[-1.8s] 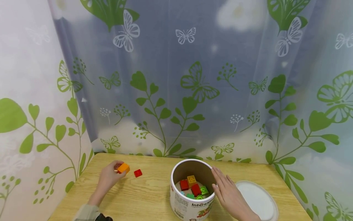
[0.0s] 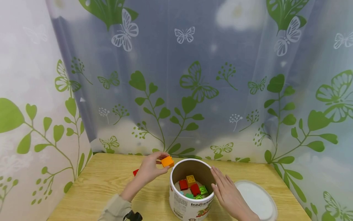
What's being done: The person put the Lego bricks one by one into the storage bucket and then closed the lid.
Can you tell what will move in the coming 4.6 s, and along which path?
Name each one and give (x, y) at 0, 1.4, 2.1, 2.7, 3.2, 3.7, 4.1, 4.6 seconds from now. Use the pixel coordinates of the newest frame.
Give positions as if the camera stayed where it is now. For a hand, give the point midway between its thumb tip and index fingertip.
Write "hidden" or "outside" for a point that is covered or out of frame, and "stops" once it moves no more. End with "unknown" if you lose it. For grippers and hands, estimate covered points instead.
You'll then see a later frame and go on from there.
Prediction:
orange Lego brick: (167, 162) (188, 190) stops
small red Lego brick: (135, 173) (135, 173) (135, 173) (135, 173) (137, 172) (140, 170) (147, 165) (158, 163)
left hand: (170, 160) (192, 169) (166, 152) (146, 159) (142, 168) (145, 167) (152, 162) (162, 161)

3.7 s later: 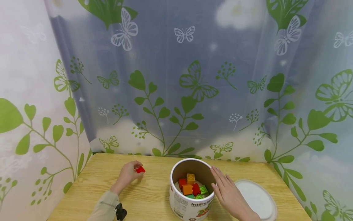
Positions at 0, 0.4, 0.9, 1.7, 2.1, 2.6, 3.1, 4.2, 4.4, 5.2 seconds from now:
small red Lego brick: (140, 170) (148, 165) (158, 163) (183, 164) (192, 172) (196, 178) hidden hidden hidden hidden
left hand: (145, 167) (152, 162) (162, 161) (185, 162) (194, 169) (198, 175) (196, 167) (200, 166) (208, 166) (243, 190)

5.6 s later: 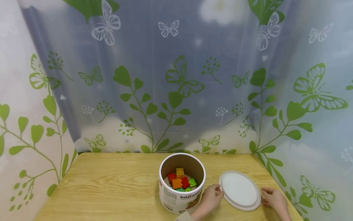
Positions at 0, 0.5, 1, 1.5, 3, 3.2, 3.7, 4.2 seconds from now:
round white bucket lid: (240, 190) (239, 190) (242, 189) (245, 179) (221, 157) (211, 156) (189, 159) (180, 164)
right hand: (257, 186) (254, 188) (258, 188) (263, 178) (239, 156) (229, 155) (209, 156) (199, 158)

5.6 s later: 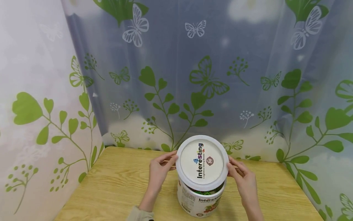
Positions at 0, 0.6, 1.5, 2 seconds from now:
round white bucket lid: (202, 162) (203, 169) (202, 174) (202, 174)
left hand: (177, 152) (180, 155) (180, 162) (181, 162)
right hand: (225, 157) (223, 162) (222, 168) (222, 168)

